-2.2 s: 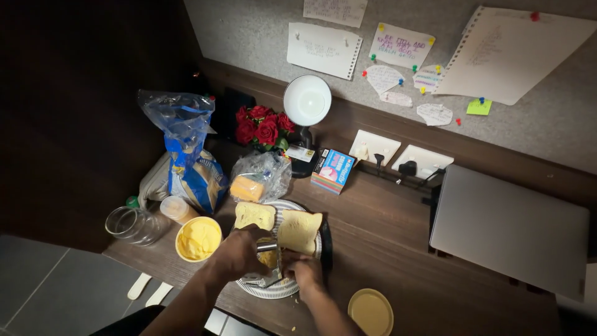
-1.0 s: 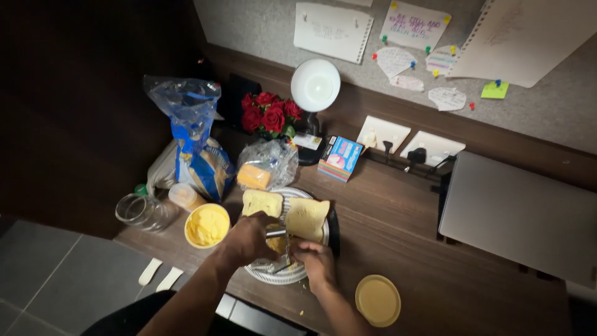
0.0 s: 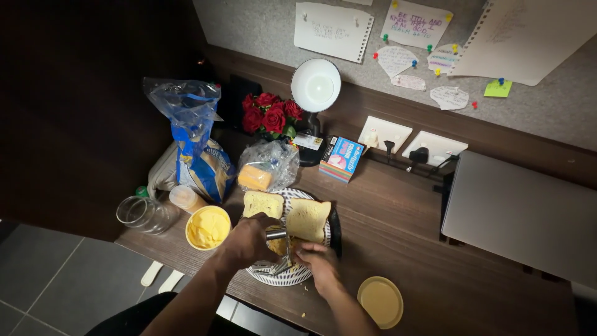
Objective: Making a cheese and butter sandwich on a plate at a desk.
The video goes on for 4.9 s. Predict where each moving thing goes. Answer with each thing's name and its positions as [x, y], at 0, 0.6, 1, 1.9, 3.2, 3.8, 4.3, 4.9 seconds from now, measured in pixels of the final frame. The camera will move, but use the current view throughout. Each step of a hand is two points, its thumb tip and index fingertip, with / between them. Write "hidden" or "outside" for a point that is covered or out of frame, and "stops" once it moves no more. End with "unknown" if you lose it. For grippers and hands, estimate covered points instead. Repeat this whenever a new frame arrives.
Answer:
right hand: [301, 253]/[298, 247] [295, 256]/[295, 249] [297, 252]/[299, 244] [300, 252]/[296, 246] [295, 261]/[291, 247] [301, 248]/[301, 244] [298, 258]/[292, 241] [297, 270]/[293, 257]

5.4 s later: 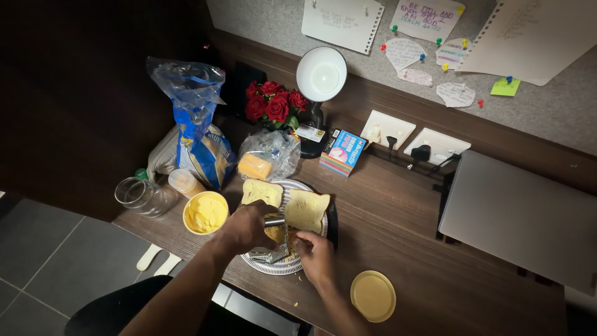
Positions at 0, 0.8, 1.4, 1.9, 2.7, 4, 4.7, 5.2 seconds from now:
metal box grater: [271, 239] [272, 238] [265, 240] [266, 236] [256, 223] [253, 219] [247, 220] [235, 225]
left hand: [275, 251]/[276, 212] [275, 251]/[276, 213] [270, 249]/[268, 207] [268, 220]/[259, 214] [236, 182]/[232, 199] [232, 185]/[233, 190] [205, 208]/[215, 187] [228, 198]/[221, 189]
right hand: [296, 241]/[297, 234] [304, 242]/[308, 232] [305, 237]/[299, 236] [300, 218]/[276, 219] [272, 207]/[250, 200] [285, 212]/[264, 208] [288, 211]/[270, 207] [281, 228]/[275, 232]

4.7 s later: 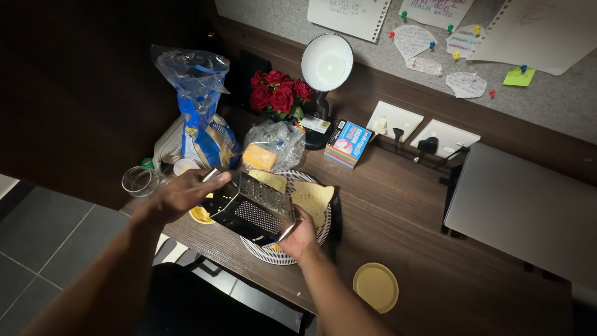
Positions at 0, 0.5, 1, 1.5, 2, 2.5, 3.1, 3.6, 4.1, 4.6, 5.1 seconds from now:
metal box grater: [250, 209] [238, 213] [235, 217] [240, 222] [243, 225] [249, 224] [259, 228] [263, 215] [263, 216] [257, 209] [270, 210]
left hand: [209, 196]/[220, 176] [232, 187]/[225, 178] [235, 196]/[221, 181] [244, 203]/[231, 188] [252, 205]/[241, 185] [261, 205]/[242, 182] [274, 218]/[265, 194] [277, 207]/[265, 179] [242, 183]/[246, 175] [229, 173]/[229, 174] [252, 186]/[243, 180]
right hand: [291, 201]/[273, 197] [284, 218]/[278, 222] [280, 228]/[274, 222] [278, 226]/[275, 201] [268, 227]/[266, 203] [279, 221]/[274, 206] [258, 243]/[271, 187] [269, 227]/[282, 188] [265, 233]/[287, 177] [268, 241]/[292, 180] [267, 233]/[282, 183]

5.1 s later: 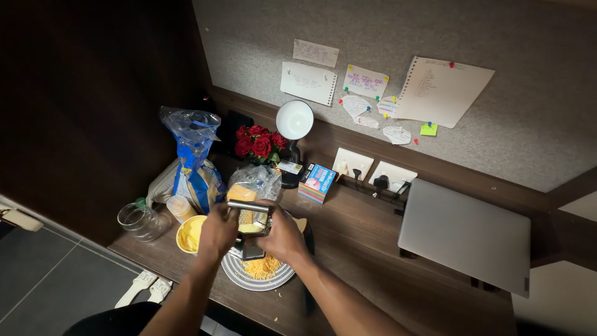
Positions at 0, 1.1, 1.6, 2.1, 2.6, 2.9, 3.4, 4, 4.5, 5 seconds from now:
metal box grater: [250, 229] [340, 235] [341, 236] [335, 238] [340, 236] stops
handful of grated cheese: [261, 267] [261, 267] [261, 267] [261, 267] [261, 267] [261, 267] [250, 264] [247, 240] [236, 223] [239, 217]
left hand: [236, 209]/[229, 206] [334, 235]/[331, 222] [335, 243]/[334, 228] [332, 247]/[330, 234] [278, 247]/[277, 245] [248, 264]/[243, 260] [249, 273]/[242, 265] [248, 257]/[241, 246] [238, 244]/[230, 235] [242, 233]/[235, 224]
right hand: [246, 243]/[260, 204] [345, 245]/[360, 216] [346, 245]/[360, 218] [338, 254]/[356, 232] [294, 255]/[299, 250] [274, 275]/[277, 256] [263, 272]/[252, 254] [246, 248]/[245, 233] [248, 226]/[240, 213] [253, 223]/[246, 215]

